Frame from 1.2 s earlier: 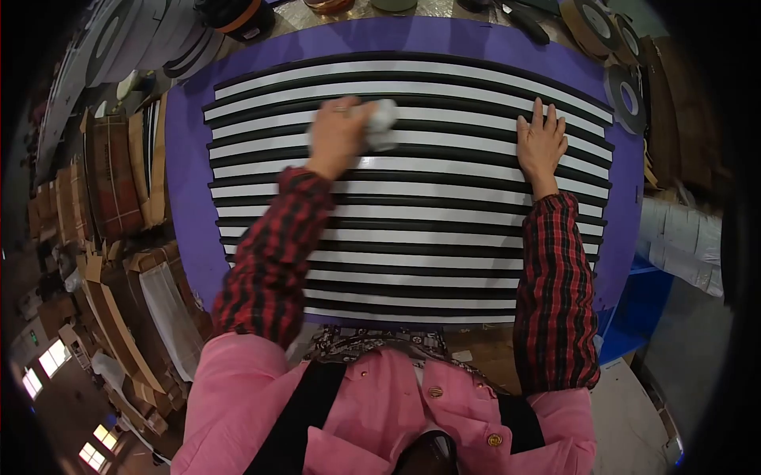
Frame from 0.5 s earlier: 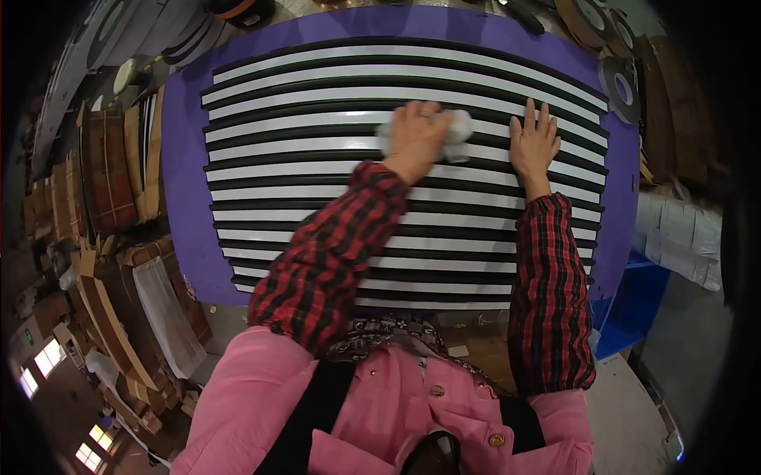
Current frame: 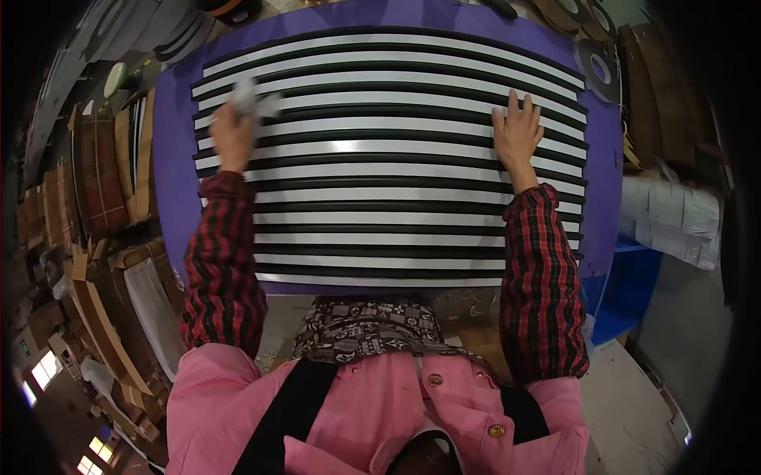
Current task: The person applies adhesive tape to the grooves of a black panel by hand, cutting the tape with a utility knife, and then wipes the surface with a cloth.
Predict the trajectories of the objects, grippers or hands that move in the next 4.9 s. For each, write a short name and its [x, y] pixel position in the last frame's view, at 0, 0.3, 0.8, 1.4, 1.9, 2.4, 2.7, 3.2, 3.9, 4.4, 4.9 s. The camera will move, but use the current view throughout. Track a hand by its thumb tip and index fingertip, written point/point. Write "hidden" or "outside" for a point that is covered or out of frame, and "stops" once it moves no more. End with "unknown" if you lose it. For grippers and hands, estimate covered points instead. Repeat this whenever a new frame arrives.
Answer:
white wiping cloth: [251, 102] [441, 135] [269, 122] [199, 169] [455, 187] [206, 174] [462, 213] [207, 187] [191, 234] [424, 258] [227, 228]
left hand: [251, 117]/[244, 99] [429, 138]/[441, 122] [258, 136]/[252, 116] [197, 179]/[194, 162] [440, 184]/[452, 169] [219, 186]/[209, 176] [448, 212]/[458, 199] [219, 201]/[212, 192] [194, 234]/[188, 223] [413, 251]/[425, 238] [229, 244]/[224, 233]
right hand: [494, 112]/[512, 92] [494, 128]/[507, 108] [494, 128]/[508, 109] [490, 136]/[503, 114] [488, 161]/[503, 137] [487, 162]/[502, 139] [482, 180]/[497, 156] [480, 182]/[496, 158] [478, 196]/[492, 172] [492, 226]/[508, 205] [496, 223]/[511, 203]

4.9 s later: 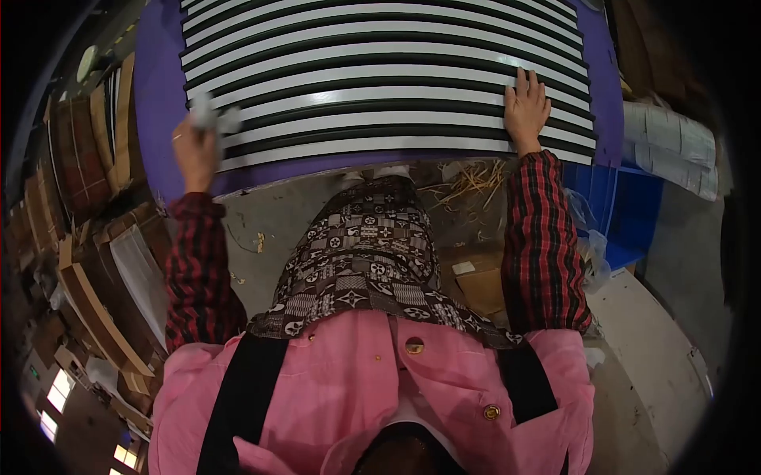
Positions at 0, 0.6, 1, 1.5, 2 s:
white wiping cloth: [210, 116] [325, 138] [178, 153] outside outside
left hand: [212, 131]/[207, 118] [309, 145]/[322, 119] [176, 156]/[169, 142] outside outside
right hand: [508, 88]/[519, 69] [506, 88]/[519, 70] [509, 90]/[523, 72] [512, 92]/[523, 73] [488, 149]/[509, 159]

